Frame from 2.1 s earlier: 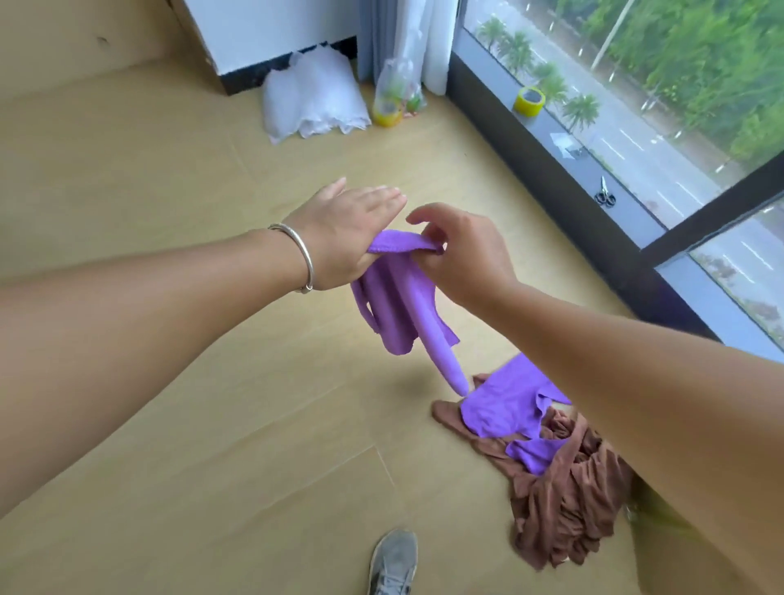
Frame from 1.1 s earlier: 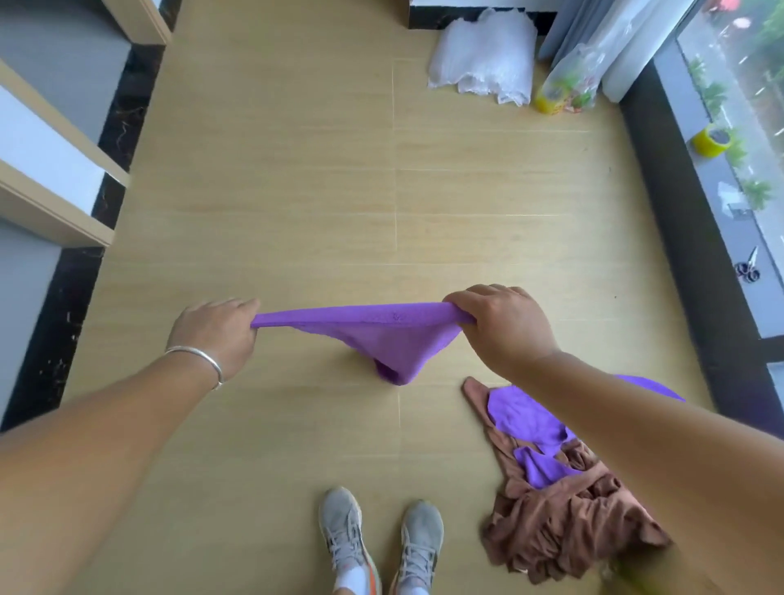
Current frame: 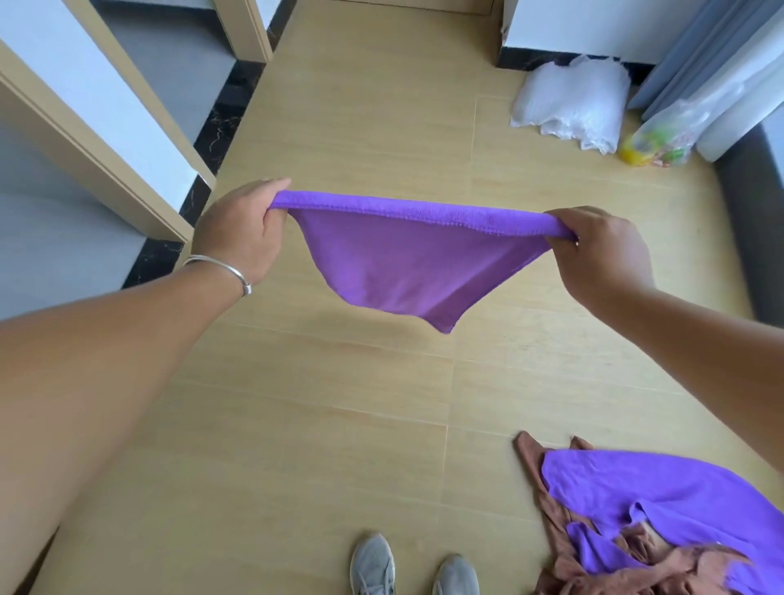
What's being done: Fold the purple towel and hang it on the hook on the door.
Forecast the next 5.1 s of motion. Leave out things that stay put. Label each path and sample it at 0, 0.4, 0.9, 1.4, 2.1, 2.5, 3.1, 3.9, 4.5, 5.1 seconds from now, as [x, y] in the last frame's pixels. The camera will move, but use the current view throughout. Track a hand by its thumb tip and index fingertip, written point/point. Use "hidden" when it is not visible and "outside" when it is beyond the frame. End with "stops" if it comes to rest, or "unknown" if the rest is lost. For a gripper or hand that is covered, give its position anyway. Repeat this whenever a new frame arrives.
purple towel: [410, 255] [411, 367] [406, 446] [405, 414] [404, 390] [401, 378] [401, 375] [402, 412] [575, 79] hidden
left hand: [273, 199]/[284, 174] [299, 420]/[310, 399] [334, 529]/[339, 519] [348, 377]/[344, 380] [390, 406]/[385, 382] [379, 420]/[379, 398] [362, 428]/[367, 411] [333, 377]/[342, 351] outside unknown
right hand: [562, 235]/[540, 228] [519, 422]/[503, 405] [485, 530]/[476, 514] [464, 378]/[468, 386] [428, 405]/[427, 377] [430, 423]/[428, 399] [441, 428]/[435, 408] [478, 391]/[475, 361] unknown

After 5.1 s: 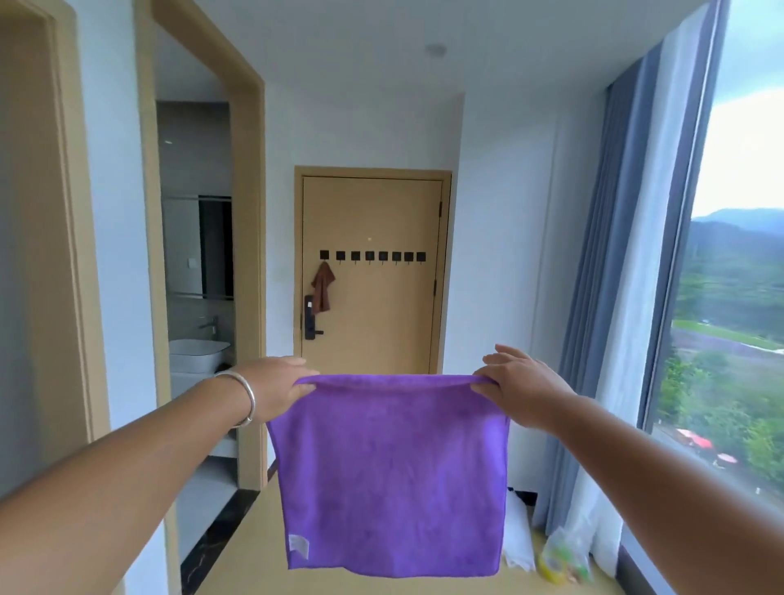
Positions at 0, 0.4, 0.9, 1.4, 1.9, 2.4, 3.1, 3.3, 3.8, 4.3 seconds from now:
purple towel: [392, 474] [374, 472] [335, 450] [349, 391] [340, 358] [314, 334] [328, 314] [335, 311] [334, 301] [328, 294]
left hand: [315, 382]/[312, 391] [297, 366]/[290, 383] [268, 363]/[272, 375] [293, 334]/[290, 345] [296, 317]/[296, 324] [281, 301]/[280, 310] [302, 289]/[302, 294] [309, 289]/[309, 292] [313, 281]/[314, 283] [312, 277]/[312, 278]
right hand: [471, 381]/[469, 378] [456, 361]/[460, 362] [412, 363]/[420, 367] [398, 329]/[401, 331] [380, 313]/[381, 316] [348, 298]/[353, 302] [354, 288]/[357, 291] [359, 286]/[360, 290] [356, 281]/[358, 286] [350, 278]/[352, 281]

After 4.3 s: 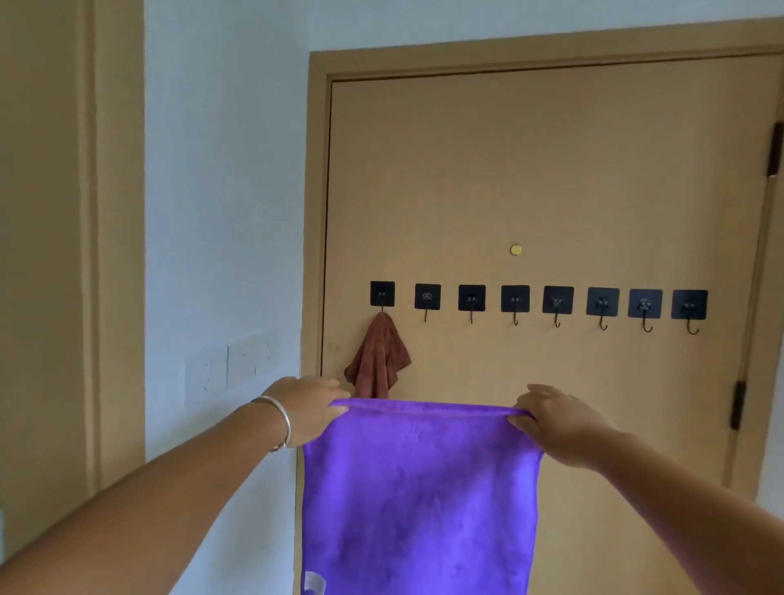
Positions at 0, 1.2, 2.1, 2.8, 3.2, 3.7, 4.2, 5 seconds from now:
purple towel: [420, 501] [419, 355] [423, 350] [433, 335] hidden hidden hidden hidden
left hand: [345, 402]/[348, 398] [371, 308]/[395, 299] [413, 320]/[416, 322] [564, 336]/[573, 308] [681, 372]/[698, 337] outside unknown
right hand: [511, 409]/[520, 424] [470, 308]/[450, 302] [447, 335]/[438, 332] [629, 349]/[623, 321] outside unknown

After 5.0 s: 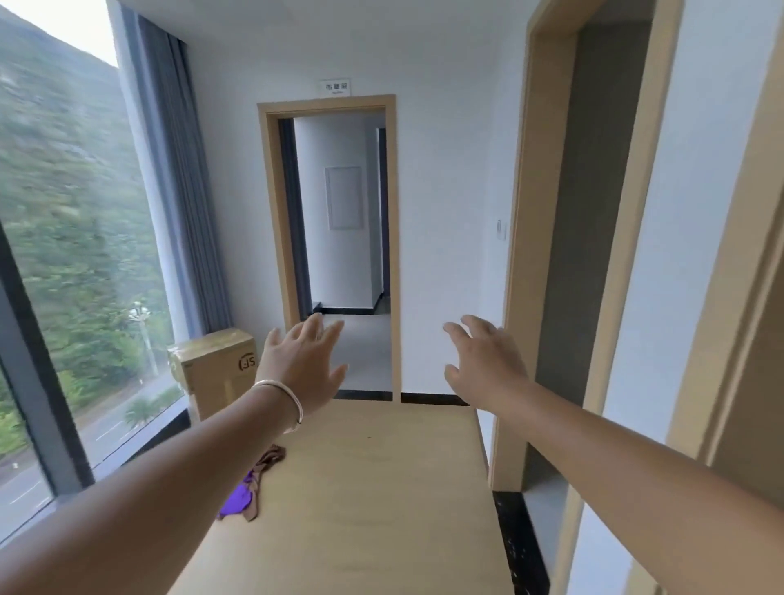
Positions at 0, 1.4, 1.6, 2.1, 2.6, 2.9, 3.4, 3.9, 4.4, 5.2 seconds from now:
left hand: [351, 361]/[341, 316] [411, 266]/[409, 247] [420, 261]/[417, 244] [428, 258]/[426, 243] [415, 251]/[413, 240] [392, 251]/[388, 241] [349, 257]/[341, 247] [288, 270]/[276, 261] [245, 297]/[231, 290] [243, 393]/[230, 400]
right hand: [450, 358]/[447, 320] [460, 266]/[461, 249] [464, 264]/[466, 249] [464, 251]/[466, 239] [441, 247]/[442, 237] [417, 249]/[414, 240] [370, 251]/[363, 244] [311, 259]/[302, 252] [263, 282]/[251, 276] [239, 365]/[227, 369]

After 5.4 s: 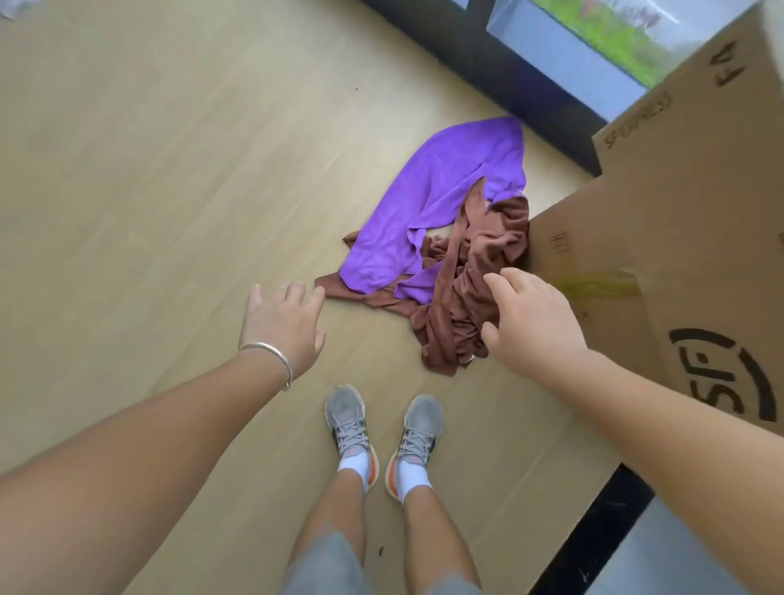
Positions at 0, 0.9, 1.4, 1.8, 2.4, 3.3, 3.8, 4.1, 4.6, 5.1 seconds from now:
purple towel: [429, 194] [429, 194] [407, 214] [394, 185] [123, 173] outside [237, 396] [261, 399] [282, 371] [294, 365]
left hand: [324, 327]/[317, 285] [338, 278]/[346, 259] [342, 285]/[342, 259] [362, 239]/[352, 210] [99, 207]/[117, 218] outside [231, 551]/[221, 537] [242, 504]/[245, 504] [200, 388]/[202, 386] [278, 384]/[257, 362]
right hand: [489, 325]/[489, 281] [356, 291]/[361, 266] [356, 278]/[357, 263] [356, 217]/[364, 214] outside/[44, 22] [90, 271]/[107, 261] [364, 396]/[354, 389] [347, 388]/[351, 382] [276, 294]/[286, 292] [307, 341]/[285, 330]

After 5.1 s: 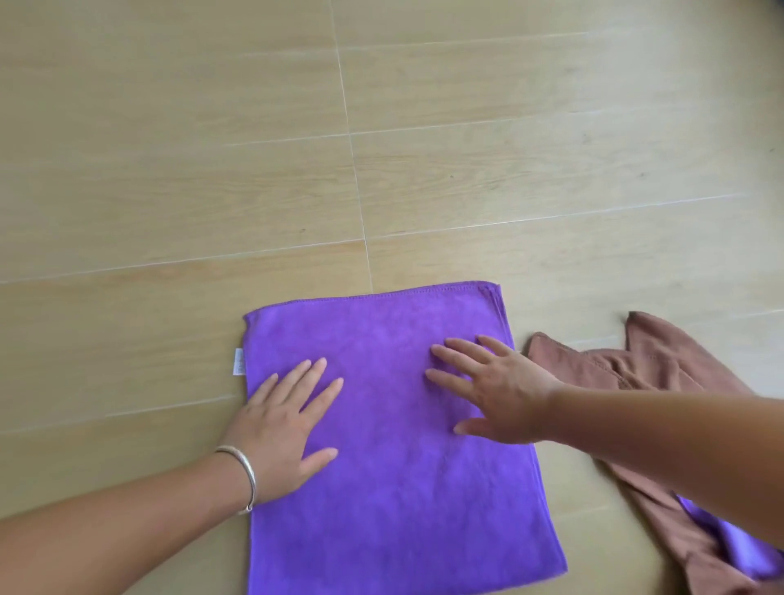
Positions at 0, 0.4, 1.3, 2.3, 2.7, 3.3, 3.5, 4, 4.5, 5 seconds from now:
purple towel: [392, 442] [380, 378] [362, 273] [338, 311] hidden hidden hidden hidden hidden hidden
left hand: [335, 448]/[339, 375] [310, 355]/[318, 305] [322, 388]/[328, 327] [216, 424]/[248, 370] unknown
right hand: [453, 421]/[427, 364] [418, 327]/[405, 280] [413, 359]/[400, 310] [461, 391]/[453, 347] unknown

